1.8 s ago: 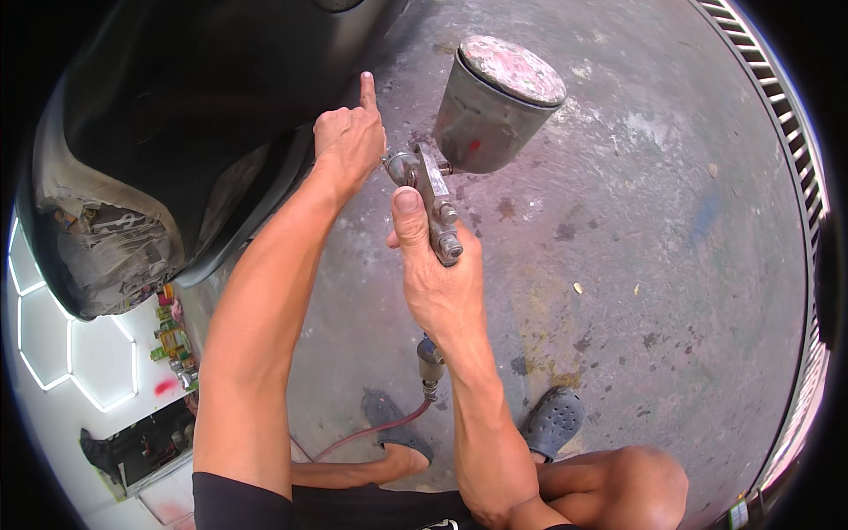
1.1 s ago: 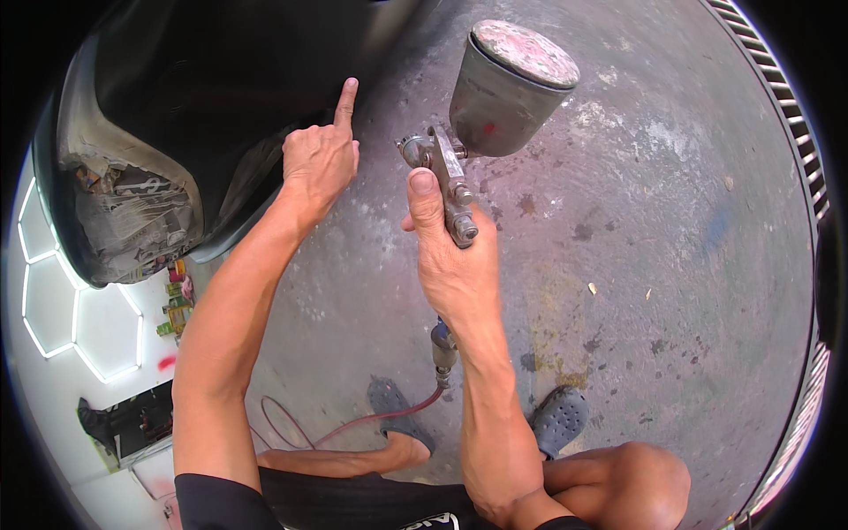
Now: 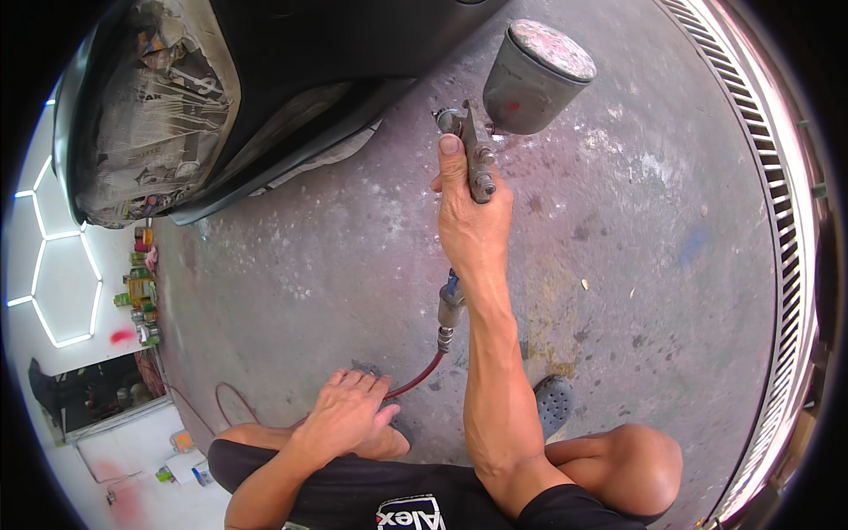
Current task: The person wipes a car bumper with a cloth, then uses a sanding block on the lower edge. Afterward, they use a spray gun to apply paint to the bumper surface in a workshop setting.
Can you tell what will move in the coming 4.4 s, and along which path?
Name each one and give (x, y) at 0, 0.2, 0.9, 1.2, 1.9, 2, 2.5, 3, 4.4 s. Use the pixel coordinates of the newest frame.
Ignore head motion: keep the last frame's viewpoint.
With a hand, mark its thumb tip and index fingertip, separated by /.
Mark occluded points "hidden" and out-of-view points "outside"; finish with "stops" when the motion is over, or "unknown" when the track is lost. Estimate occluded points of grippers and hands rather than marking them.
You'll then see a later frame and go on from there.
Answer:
metal paint spray gun with cup and red air hose: (480, 143) (478, 140) (479, 143) (470, 143) (451, 152) (450, 154) (424, 153) (446, 150) (363, 147)
left hand: (395, 410)/(385, 382) (385, 413)/(374, 388) (386, 418)/(378, 392) (390, 419)/(382, 392) (393, 432)/(387, 403) (391, 434)/(386, 404) (382, 423)/(380, 395) (379, 421)/(378, 394) (376, 438)/(373, 409)
right hand: (446, 135)/(437, 183) (441, 133)/(438, 173) (448, 136)/(439, 182) (438, 138)/(433, 184) (409, 155)/(416, 191) (408, 154)/(421, 184) (381, 162)/(410, 186) (405, 153)/(427, 181) (314, 166)/(363, 190)

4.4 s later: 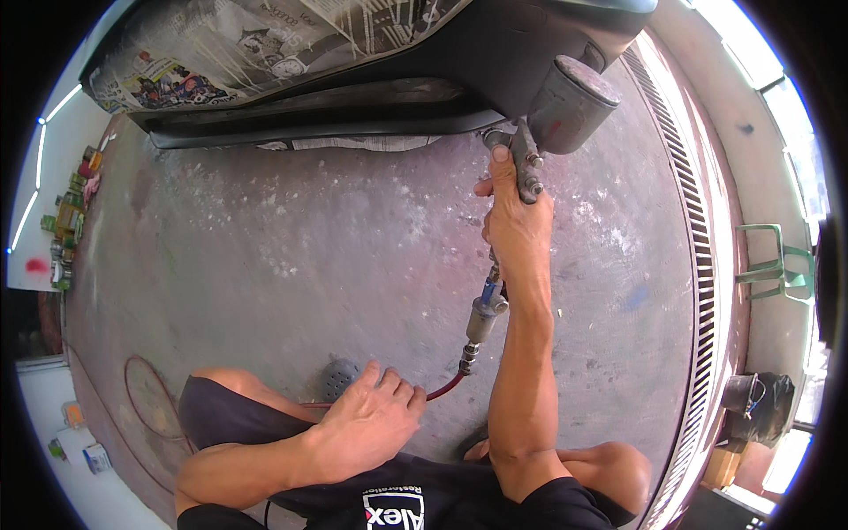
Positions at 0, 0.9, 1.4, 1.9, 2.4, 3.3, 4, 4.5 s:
metal paint spray gun with cup and red air hose: (529, 156) (465, 164) (471, 125) (494, 107) (436, 110) (366, 92) (477, 90) (433, 91)
left hand: (409, 426)/(408, 394) (383, 495)/(387, 462) (360, 468)/(361, 424) (361, 476)/(363, 430) (395, 377)/(405, 357) (392, 218)/(424, 211) (480, 218)/(506, 222) (446, 219)/(473, 218)
right hand: (495, 148)/(486, 184) (436, 170)/(451, 188) (437, 128)/(458, 165) (455, 111)/(483, 149) (392, 115)/(429, 154) (314, 102)/(358, 133) (437, 88)/(464, 131) (387, 92)/(420, 132)

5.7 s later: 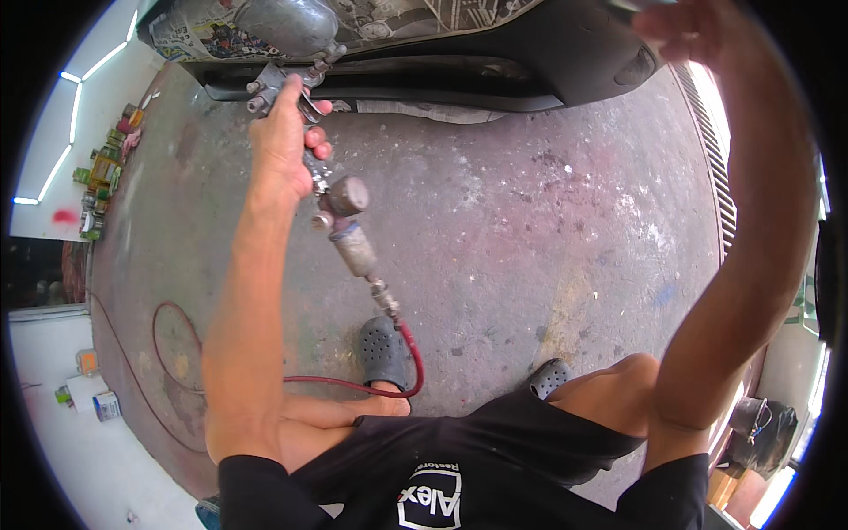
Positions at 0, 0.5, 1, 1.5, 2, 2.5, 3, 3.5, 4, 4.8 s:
metal paint spray gun with cup and red air hose: (284, 87) (296, 74) (304, 73) (302, 82) (264, 80) (229, 87) (240, 84) (177, 104) (173, 113) (161, 109)
left hand: (297, 79)/(305, 93) (313, 57)/(311, 90) (323, 59)/(323, 89) (317, 73)/(319, 103) (280, 73)/(286, 100) (244, 79)/(249, 103) (250, 76)/(258, 102) (184, 97)/(192, 115) (177, 105)/(188, 121) (166, 102)/(175, 114)
right hand: outside (554, 375)/(572, 349) (548, 366)/(570, 344) (547, 358)/(568, 336) (533, 337)/(557, 320) (524, 336)/(549, 318) (516, 335)/(542, 317) (507, 332)/(534, 318) (495, 326)/(521, 308) (492, 309)/(518, 299)

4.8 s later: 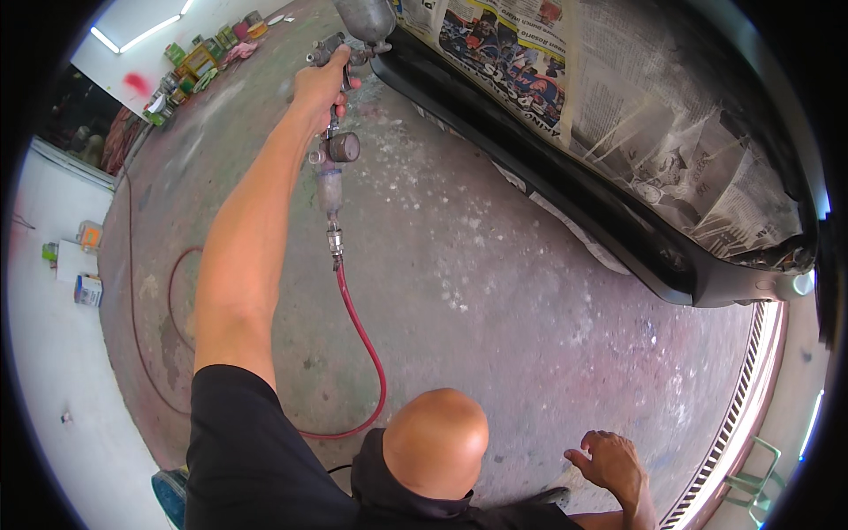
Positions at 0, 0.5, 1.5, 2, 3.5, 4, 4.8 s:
metal paint spray gun with cup and red air hose: (338, 53) (313, 45) (310, 53) (311, 48) (579, 345) (624, 391) (573, 333)
left hand: (349, 49)/(351, 72) (324, 39)/(327, 59) (319, 47)/(322, 68) (322, 43)/(326, 61) (560, 366)/(563, 344) (598, 396)/(622, 381) (542, 345)/(566, 323)
right hand: (569, 456)/(587, 452) (568, 454)/(586, 450) (565, 450)/(583, 446) (563, 446)/(579, 442) (582, 511)/(598, 501) outside (582, 529)/(597, 524)

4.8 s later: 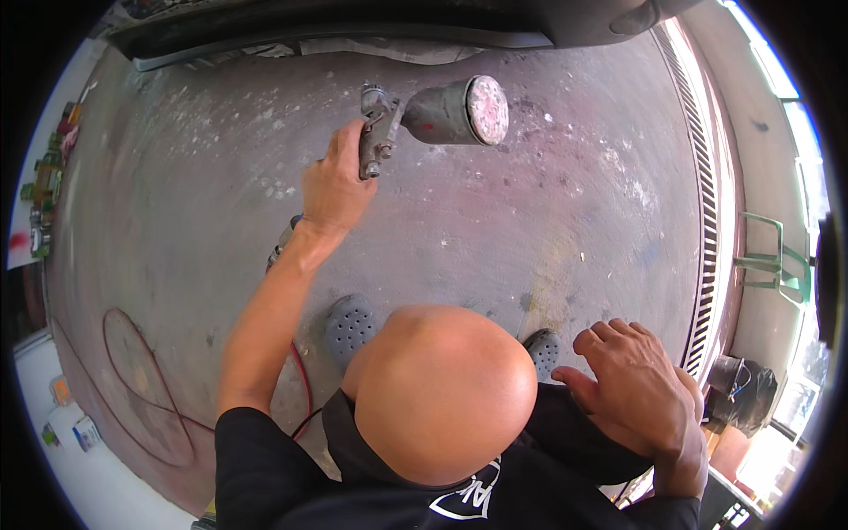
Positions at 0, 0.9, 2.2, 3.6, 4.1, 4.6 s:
metal paint spray gun with cup and red air hose: (388, 129) (248, 122) (95, 162) (103, 136) (128, 155) (215, 120)
left hand: (367, 165)/(363, 121) (248, 144)/(231, 120) (93, 154)/(109, 152) (95, 136)/(113, 130) (121, 150)/(144, 146) (221, 100)/(246, 114)
right hand: (567, 376)/(589, 359) (532, 274)/(562, 269) (622, 216)/(627, 263) (679, 215)/(696, 261) (674, 214)/(690, 270) (706, 277)/(702, 336)

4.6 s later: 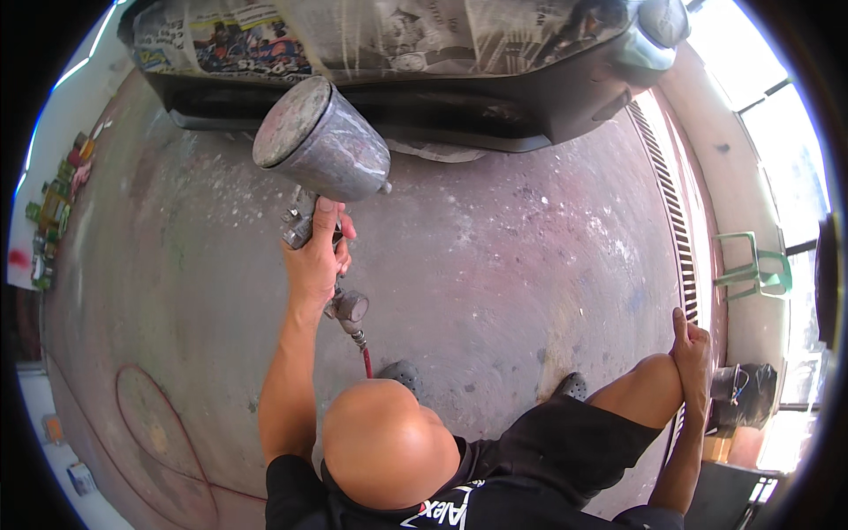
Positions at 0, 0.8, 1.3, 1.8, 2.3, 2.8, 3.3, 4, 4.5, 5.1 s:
metal paint spray gun with cup and red air hose: (315, 212) (587, 207) (607, 237) (583, 226) (627, 221) (607, 213) (656, 247) (655, 245) (639, 220) (636, 231)
left hand: (327, 197)/(340, 211) (593, 244)/(567, 180) (568, 264)/(565, 272) (558, 272)/(548, 269) (601, 249)/(590, 248) (578, 251)/(567, 250) (622, 266)/(615, 268) (563, 248)/(551, 224) (623, 249)/(620, 254) (626, 274)/(621, 276)
right hand: (678, 309)/(683, 352) (567, 208)/(559, 199) (624, 232)/(590, 229) (606, 225)/(576, 233) (644, 220)/(616, 221) (632, 214)/(602, 223) (672, 245)/(643, 243) (663, 240)/(637, 242) (653, 217)/(632, 226) (653, 229)/(633, 241)

